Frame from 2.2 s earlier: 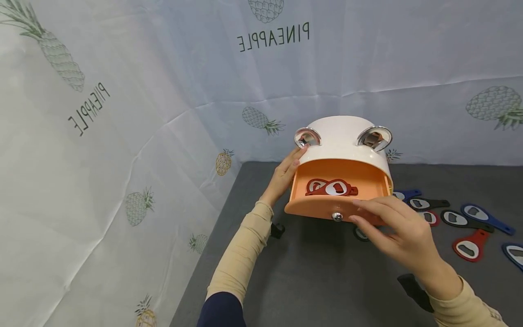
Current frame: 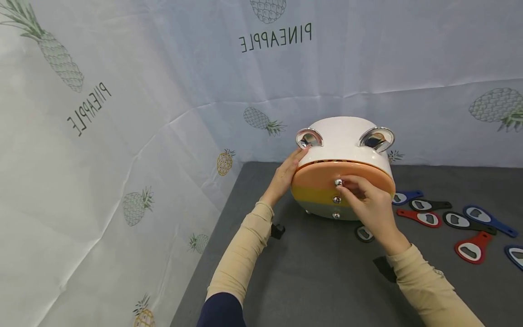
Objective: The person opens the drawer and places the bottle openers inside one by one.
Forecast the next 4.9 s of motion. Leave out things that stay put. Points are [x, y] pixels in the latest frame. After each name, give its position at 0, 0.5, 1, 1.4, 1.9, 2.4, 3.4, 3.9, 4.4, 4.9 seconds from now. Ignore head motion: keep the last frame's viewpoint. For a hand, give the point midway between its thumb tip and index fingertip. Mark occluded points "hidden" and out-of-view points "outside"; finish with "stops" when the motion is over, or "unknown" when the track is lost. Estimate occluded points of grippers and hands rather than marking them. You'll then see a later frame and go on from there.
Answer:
yellow drawer: [333, 197] [333, 197] [341, 195] [341, 195] [341, 195] [343, 199] [344, 212] stops
right hand: [342, 188] [343, 183] [345, 201] [340, 205] [341, 206] [342, 213] [340, 243] [342, 248] [341, 248] [358, 243]

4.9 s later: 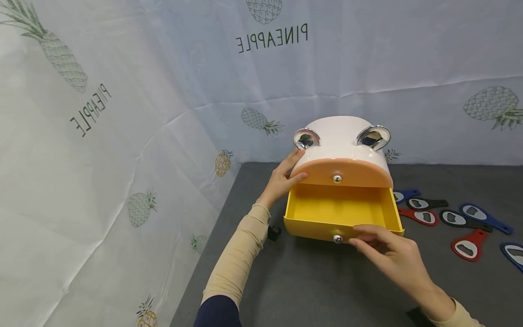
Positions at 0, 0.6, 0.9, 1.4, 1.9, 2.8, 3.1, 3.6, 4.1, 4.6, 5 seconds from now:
red bottle opener: [421, 216] [421, 216] [421, 216] [421, 216] [421, 216] [419, 217] [418, 218] [420, 215] [430, 209] [436, 196] [422, 193]
right hand: [356, 242] [427, 207] [442, 198] [440, 204] [434, 211] [428, 222] [427, 224] [434, 222] [448, 214] [456, 201] [443, 196]

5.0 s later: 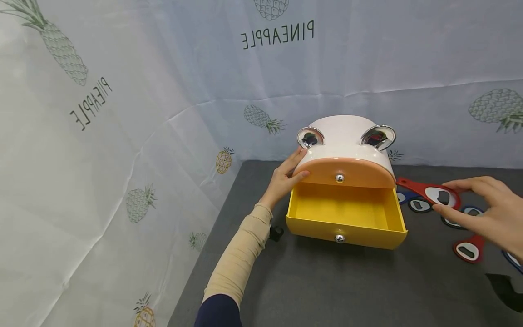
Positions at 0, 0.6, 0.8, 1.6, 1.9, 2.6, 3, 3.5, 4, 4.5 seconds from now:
red bottle opener: [432, 193] [381, 190] [362, 190] [337, 206] [335, 213] [338, 215] [339, 216] stops
right hand: [448, 197] [392, 197] [373, 197] [345, 212] [344, 220] [350, 221] [349, 221] [345, 217] [357, 209] [407, 188]

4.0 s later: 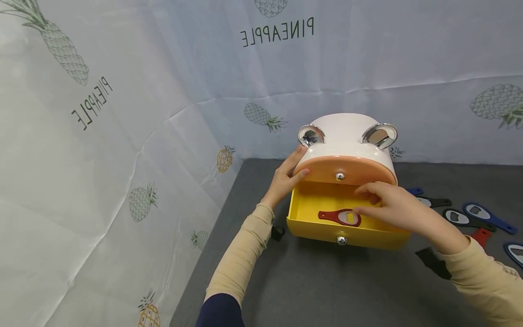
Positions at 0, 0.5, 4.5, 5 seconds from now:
red bottle opener: [478, 240] [478, 240] [471, 218] [456, 200]
right hand: [357, 207] [408, 186] [475, 222] [457, 204]

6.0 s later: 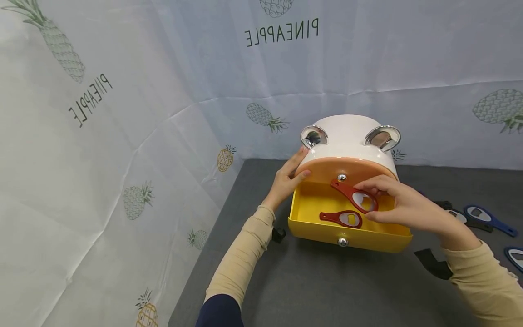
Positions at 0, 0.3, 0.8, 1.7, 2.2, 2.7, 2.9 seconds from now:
red bottle opener: [357, 197] [345, 203] [343, 212] [345, 215] stops
right hand: [363, 206] [349, 210] [346, 218] [348, 225] [345, 219] [355, 209] [368, 200]

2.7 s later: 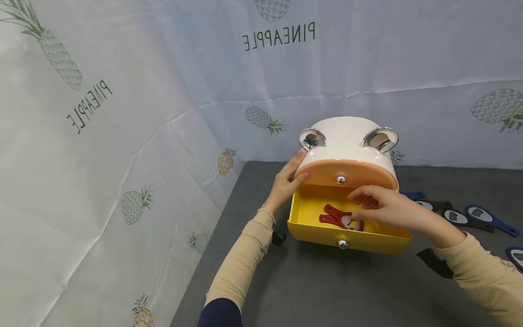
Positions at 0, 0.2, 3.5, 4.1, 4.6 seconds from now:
right hand: [354, 211] [367, 202] unknown

